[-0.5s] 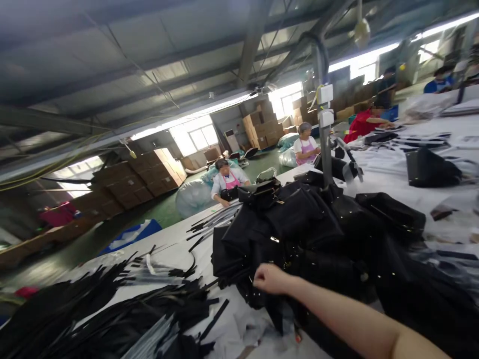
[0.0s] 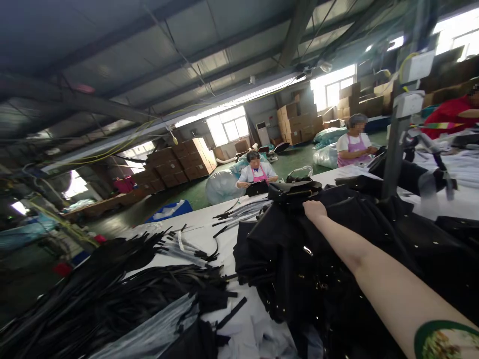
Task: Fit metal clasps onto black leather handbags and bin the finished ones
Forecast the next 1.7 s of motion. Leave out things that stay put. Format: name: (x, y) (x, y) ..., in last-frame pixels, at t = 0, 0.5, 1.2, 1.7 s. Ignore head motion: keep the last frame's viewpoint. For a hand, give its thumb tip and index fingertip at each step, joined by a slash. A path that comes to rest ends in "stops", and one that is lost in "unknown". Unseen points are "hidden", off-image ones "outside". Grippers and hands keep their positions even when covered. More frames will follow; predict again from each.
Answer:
black handbag with red-filmed clasp: (296, 195) outside outside outside
right hand: (307, 206)/(305, 208) (283, 356)/outside outside outside

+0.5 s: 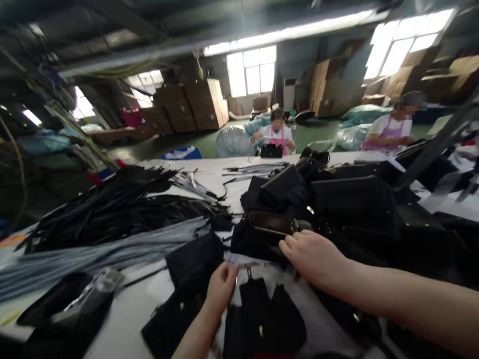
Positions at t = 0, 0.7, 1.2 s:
black handbag with red-filmed clasp: (266, 236) (223, 314) (214, 344)
right hand: (292, 247)/(287, 250) (223, 330)/(235, 355) outside

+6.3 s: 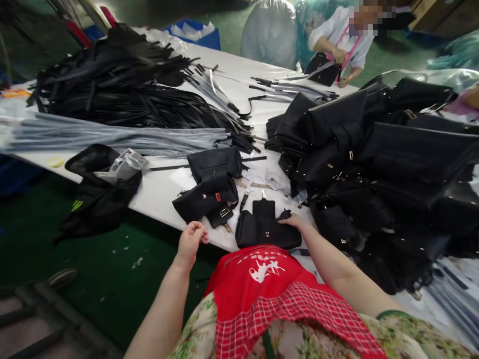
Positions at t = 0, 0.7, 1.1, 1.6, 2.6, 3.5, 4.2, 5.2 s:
black leather handbag with metal clasp: (267, 228) (265, 228) (258, 231) (277, 220) (286, 230) (287, 236) (286, 241) (287, 241)
left hand: (206, 229)/(201, 230) (215, 225)/(209, 234) (220, 229)/(214, 230) (267, 236)/(258, 241) (277, 260)/(276, 258) (273, 270)/(270, 267) (273, 272)/(273, 278) (273, 276)/(275, 276)
right hand: (279, 223)/(285, 220) (267, 201)/(271, 197) (257, 215)/(252, 209) (275, 231)/(271, 216) (270, 253)/(272, 231) (266, 262)/(268, 236) (262, 271)/(265, 242) (262, 271)/(266, 241)

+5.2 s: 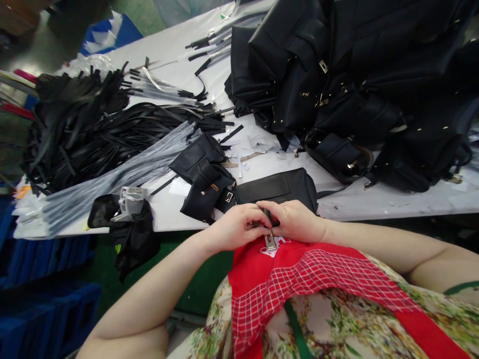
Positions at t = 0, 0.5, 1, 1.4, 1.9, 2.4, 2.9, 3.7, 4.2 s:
black leather handbag with metal clasp: (275, 194) (281, 202) (277, 199) (280, 197) (279, 198) (272, 192) (264, 193) stops
left hand: (269, 232)/(272, 231) (275, 237)/(276, 236) (274, 235)/(276, 238) (268, 232)/(267, 238) (283, 228)/(271, 237) (283, 222)/(285, 225) (279, 216)/(273, 229) (275, 216)/(271, 226) (276, 218)/(272, 227)
right hand: (265, 231)/(257, 205) (274, 225)/(261, 208) (271, 229)/(259, 208) (269, 232)/(261, 207) (275, 214)/(272, 209) (279, 214)/(282, 212) (278, 210)/(282, 215) (281, 210)/(277, 215) (285, 216)/(283, 218)

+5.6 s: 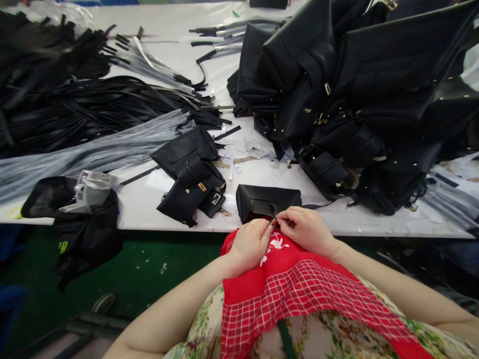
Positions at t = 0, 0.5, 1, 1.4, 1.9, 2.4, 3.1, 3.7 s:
black leather handbag with metal clasp: (268, 203) (267, 203) (267, 204) (268, 205) (268, 205) (272, 203) (271, 201) (279, 182)
left hand: (270, 227)/(270, 236) (270, 227)/(268, 237) (270, 227)/(270, 233) (271, 231)/(270, 235) (271, 228)/(270, 235) (266, 219)/(267, 234) (245, 211)/(254, 200) unknown
right hand: (281, 220)/(279, 222) (280, 221)/(277, 225) (281, 223)/(276, 225) (283, 225)/(280, 228) (288, 226)/(285, 230) (272, 215)/(265, 212) (287, 191)/(289, 198) (293, 163)/(291, 156)

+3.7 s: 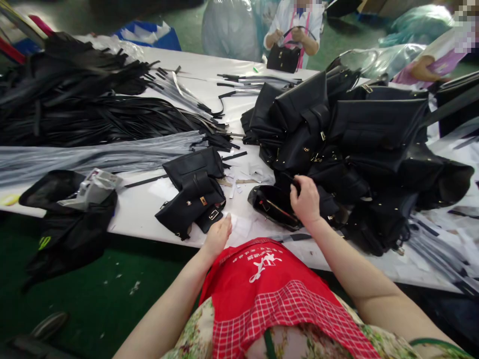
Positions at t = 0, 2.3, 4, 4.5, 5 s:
black leather handbag with metal clasp: (277, 206) (271, 165) hidden (317, 207) (317, 207)
black handbag with red-filmed lock: (192, 204) (192, 204) hidden hidden (254, 193)
black handbag with brown lining: hidden hidden (408, 87) (448, 56) (264, 214)
right hand: (290, 191)/(289, 184) (264, 163)/(267, 157) (424, 103)/(461, 94) (460, 43)/(462, 44) (277, 220)/(273, 221)

